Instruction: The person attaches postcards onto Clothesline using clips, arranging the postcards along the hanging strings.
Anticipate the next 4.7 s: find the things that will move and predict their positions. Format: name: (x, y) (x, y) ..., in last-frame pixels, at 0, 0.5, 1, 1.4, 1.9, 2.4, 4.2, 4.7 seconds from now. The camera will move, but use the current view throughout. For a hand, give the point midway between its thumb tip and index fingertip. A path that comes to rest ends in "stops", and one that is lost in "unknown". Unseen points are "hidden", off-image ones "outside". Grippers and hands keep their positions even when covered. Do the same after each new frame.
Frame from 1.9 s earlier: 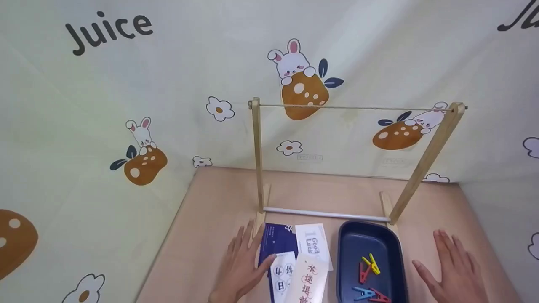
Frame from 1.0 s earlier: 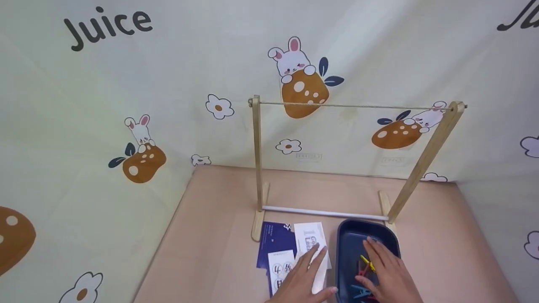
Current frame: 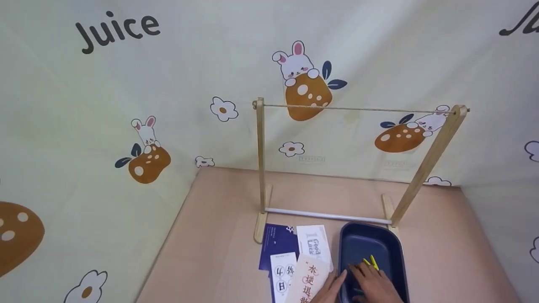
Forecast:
light blue clip: hidden hidden hidden (356, 297) (359, 299) (355, 288) (347, 270) (346, 265)
left hand: (347, 291) (343, 294) (343, 292) (343, 292) (342, 294) (334, 292) unknown
right hand: (348, 287) (351, 293) (353, 295) (355, 297) (354, 298) (357, 292) (342, 272) (339, 271)

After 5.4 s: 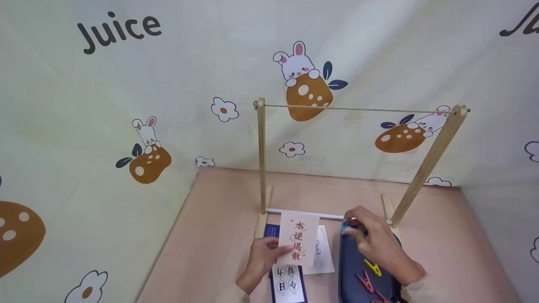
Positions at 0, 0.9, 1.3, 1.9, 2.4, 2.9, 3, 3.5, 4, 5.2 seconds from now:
pink postcard with red characters: (298, 239) (286, 174) (286, 151) (286, 138) (286, 137) (285, 139) (285, 139) (286, 134) stops
light blue clip: (347, 228) (324, 145) (309, 112) (303, 96) (299, 104) stops
left hand: (286, 248) (275, 184) (274, 163) (273, 151) (273, 150) (271, 153) (271, 154) (266, 167) (269, 210) (298, 249)
right hand: (341, 228) (320, 145) (305, 110) (299, 90) (293, 99) (293, 102) (293, 103) (307, 117) (341, 171) (374, 236)

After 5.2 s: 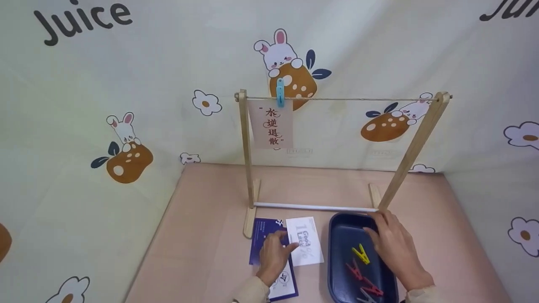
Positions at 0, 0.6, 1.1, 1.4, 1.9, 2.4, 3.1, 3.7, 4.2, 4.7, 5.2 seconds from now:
white Good Luck postcard: (305, 240) (305, 240) (304, 240) (305, 241) (310, 244) (312, 246) (313, 240) (315, 214) (314, 180) (309, 160) (304, 134)
yellow clip: (361, 254) (361, 254) (361, 254) (359, 253) (359, 253) (363, 257) (364, 235) (363, 202) (355, 170) (348, 137) (332, 97)
left hand: (289, 241) (291, 246) (293, 245) (295, 247) (300, 252) (298, 255) (302, 251) (302, 226) (302, 194) (298, 174) (294, 151)
right hand: (362, 222) (362, 239) (359, 243) (357, 248) (355, 262) (361, 266) (358, 236) (357, 208) (355, 169) (349, 133) (333, 91)

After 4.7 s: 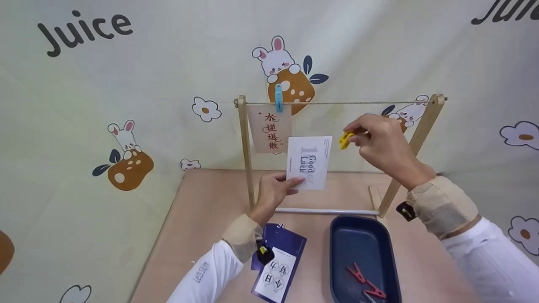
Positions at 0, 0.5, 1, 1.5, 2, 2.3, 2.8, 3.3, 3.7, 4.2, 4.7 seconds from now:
white Good Luck postcard: (308, 163) (303, 138) (304, 134) (305, 134) (305, 134) (305, 132) (303, 136) (305, 131) stops
yellow clip: (346, 140) (329, 101) (319, 88) (317, 91) (315, 100) stops
left hand: (298, 178) (294, 155) (294, 149) (295, 150) (296, 150) (296, 149) (292, 152) (287, 161) (301, 174) (316, 203) (319, 230)
right hand: (347, 136) (331, 95) (319, 80) (315, 84) (311, 92) (310, 91) (310, 90) (325, 100) (336, 139) (342, 183) (348, 209)

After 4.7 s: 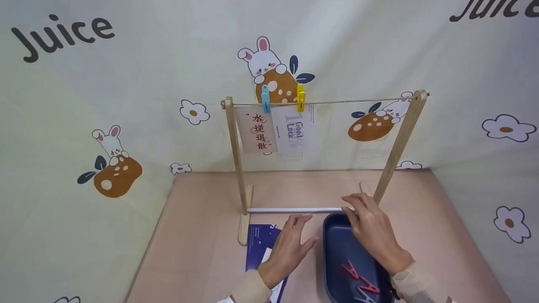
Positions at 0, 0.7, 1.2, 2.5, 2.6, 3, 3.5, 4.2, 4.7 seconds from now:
navy-bordered postcard with black characters: (268, 258) (268, 258) (268, 258) (268, 258) (268, 258) (268, 258) (268, 258) (272, 272) (267, 271)
red clip: (350, 270) (350, 270) (350, 270) (344, 263) (344, 263) (341, 255) (334, 247) (326, 249) (325, 250)
left hand: (312, 228) (320, 256) (323, 266) (324, 281) (321, 280) (301, 275) (274, 268) (255, 269) (254, 271)
right hand: (339, 206) (333, 235) (334, 251) (344, 265) (343, 264) (340, 257) (332, 250) (321, 252) (319, 254)

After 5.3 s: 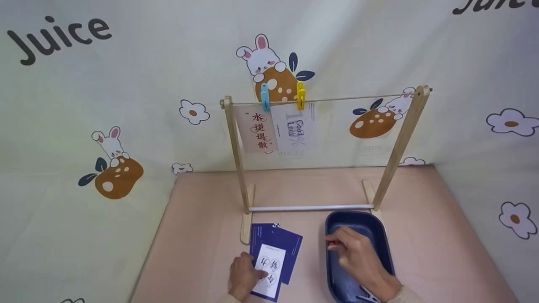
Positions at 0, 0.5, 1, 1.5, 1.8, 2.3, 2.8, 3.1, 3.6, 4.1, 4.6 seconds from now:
navy-bordered postcard with black characters: (269, 269) (268, 269) (266, 264) (266, 265) (266, 263) (273, 257) (285, 240) (292, 226) (307, 197) (317, 165) (318, 140)
red clip: (330, 243) (331, 243) (334, 245) (336, 246) (337, 245) (337, 241) (342, 222) (344, 207) (344, 171) (343, 129) (337, 98)
left hand: (257, 269) (255, 268) (254, 266) (253, 267) (255, 267) (262, 261) (274, 244) (282, 230) (297, 203) (307, 172) (309, 148)
right hand: (326, 246) (327, 247) (330, 248) (331, 249) (331, 248) (333, 244) (337, 224) (340, 207) (345, 168) (342, 125) (337, 93)

